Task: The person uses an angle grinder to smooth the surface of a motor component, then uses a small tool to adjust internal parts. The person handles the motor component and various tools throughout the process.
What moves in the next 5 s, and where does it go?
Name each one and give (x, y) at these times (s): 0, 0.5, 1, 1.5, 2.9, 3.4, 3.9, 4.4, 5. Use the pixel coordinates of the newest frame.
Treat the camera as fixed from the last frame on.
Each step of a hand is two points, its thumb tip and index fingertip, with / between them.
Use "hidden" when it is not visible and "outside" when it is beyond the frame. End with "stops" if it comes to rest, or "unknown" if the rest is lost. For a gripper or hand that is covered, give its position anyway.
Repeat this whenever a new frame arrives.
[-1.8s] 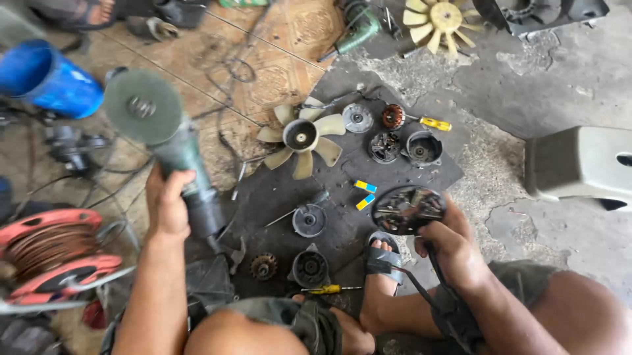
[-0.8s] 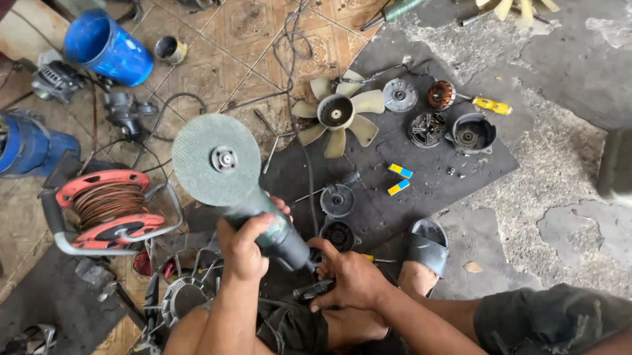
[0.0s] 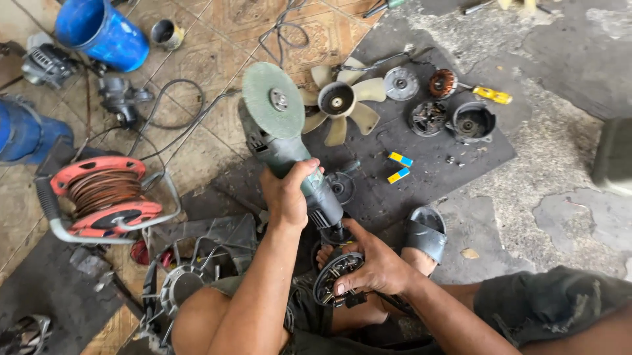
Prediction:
green angle grinder: (288, 158) (345, 149) (370, 171) (353, 161) (359, 172) (364, 176) (378, 189) (386, 195) (388, 197)
round black motor brush holder with cable: (341, 279) (437, 190) (395, 190) (388, 178) (391, 185) (394, 183) (442, 161) stops
left hand: (313, 161)/(307, 156) (364, 159)/(355, 155) (387, 184)/(380, 181) (367, 165)/(367, 168) (376, 183)/(372, 185) (381, 186)/(374, 184) (404, 205)/(383, 194) (408, 212)/(387, 197) (407, 215)/(389, 201)
right hand: (332, 286)/(336, 220) (433, 210)/(443, 186) (407, 190)/(414, 191) (410, 213)/(411, 188) (438, 176)/(415, 176) (401, 191)/(404, 186) (463, 160)/(460, 159) (449, 171)/(451, 174) (453, 171)/(453, 174)

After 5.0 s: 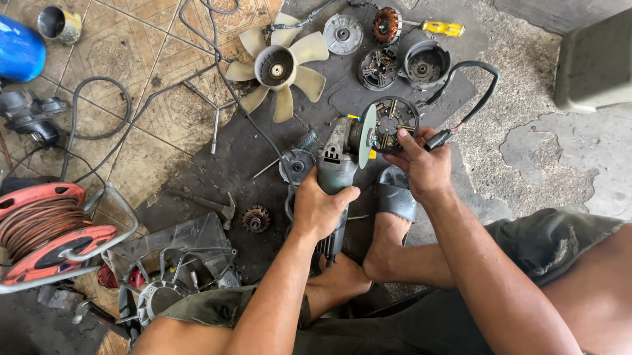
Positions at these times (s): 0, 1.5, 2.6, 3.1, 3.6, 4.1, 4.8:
right hand: (404, 130)/(406, 133) (405, 127)/(406, 128) (400, 127)/(403, 130) (398, 128)/(401, 130) (416, 116)/(414, 128) (391, 131)/(388, 126) (393, 132)/(394, 123)

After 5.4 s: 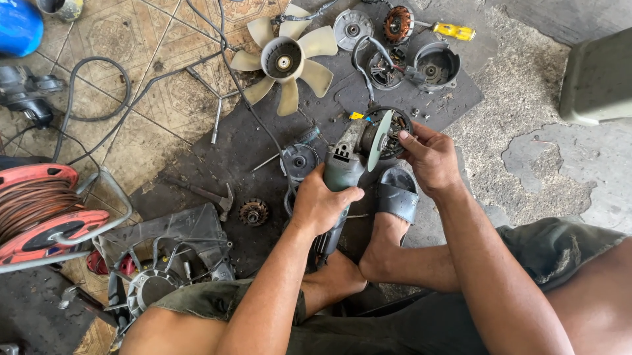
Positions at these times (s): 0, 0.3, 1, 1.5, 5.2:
green angle grinder: (342, 175) (341, 174) (340, 174) (339, 175) (225, 166)
left hand: (361, 195)/(344, 180) (361, 195)/(343, 181) (360, 194)/(344, 178) (359, 194)/(343, 178) (238, 158)/(254, 152)

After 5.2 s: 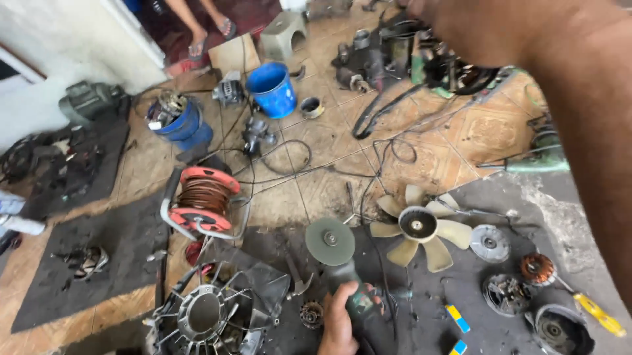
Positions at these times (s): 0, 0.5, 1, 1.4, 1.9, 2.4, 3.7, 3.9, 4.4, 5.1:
green angle grinder: (344, 276) (342, 279) (367, 237) (382, 241) (397, 232) (402, 234) (417, 245) (418, 246) (429, 254) (372, 220)
round black motor brush holder with cable: hidden (494, 270) (530, 229) (507, 263) (514, 258) (487, 265) (487, 255) (494, 256) (504, 261) (441, 295)
left hand: (356, 278)/(369, 283) (357, 286)/(366, 289) (384, 241)/(384, 240) (399, 241)/(395, 241) (416, 239)/(415, 238) (421, 245)/(420, 244) (436, 258)/(430, 249) (437, 257)/(432, 247) (446, 270)/(441, 257) (382, 217)/(386, 219)

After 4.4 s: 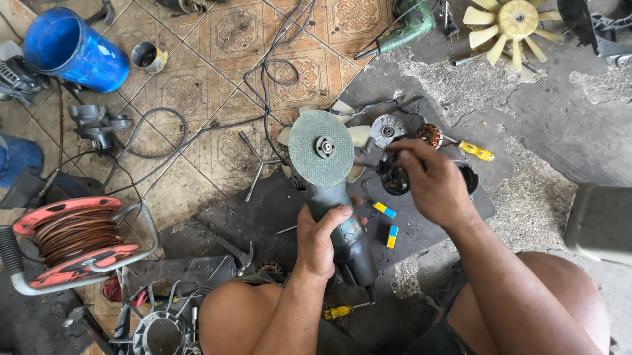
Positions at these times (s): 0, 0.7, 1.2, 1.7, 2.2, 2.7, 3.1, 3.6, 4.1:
green angle grinder: (331, 199) (265, 192) (272, 190) (273, 182) (348, 196) (363, 209) (355, 209) (353, 209) (363, 207)
round black motor brush holder with cable: (395, 173) (359, 223) (359, 221) (423, 178) (421, 149) (409, 154) (424, 141) (428, 137) (404, 148)
left hand: (350, 209)/(344, 194) (273, 183)/(279, 182) (279, 179)/(281, 183) (289, 173)/(283, 175) (379, 213)/(357, 200) (389, 229)/(365, 211) (384, 229)/(361, 213) (383, 229)/(361, 213) (388, 227)/(365, 209)
right hand: (404, 160)/(391, 142) (340, 236)/(348, 220) (344, 233)/(350, 228) (423, 184)/(434, 165) (441, 145)/(446, 141) (427, 148)/(432, 146) (448, 141)/(451, 138) (455, 136)/(455, 135) (427, 141)/(429, 139)

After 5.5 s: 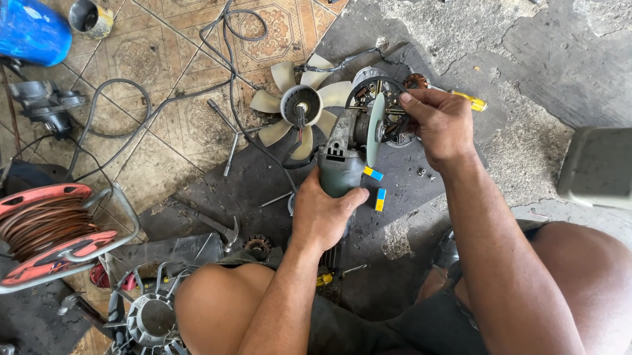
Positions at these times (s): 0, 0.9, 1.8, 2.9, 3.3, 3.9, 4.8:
green angle grinder: (340, 174) (343, 176) (344, 177) (344, 175) (336, 176) (313, 175) (333, 169)
round black motor brush holder with cable: (379, 106) (382, 112) (381, 108) (380, 111) (400, 106) (410, 116) (381, 130)
left hand: (368, 193)/(345, 175) (369, 197)/(345, 174) (370, 197)/(346, 177) (372, 197)/(347, 177) (367, 194)/(343, 177) (342, 186)/(329, 176) (360, 175)/(349, 169)
right hand: (401, 96)/(403, 94) (402, 98)/(405, 95) (403, 94)/(405, 91) (400, 96)/(401, 97) (423, 86)/(417, 90) (440, 69)/(420, 84) (379, 111)/(378, 114)

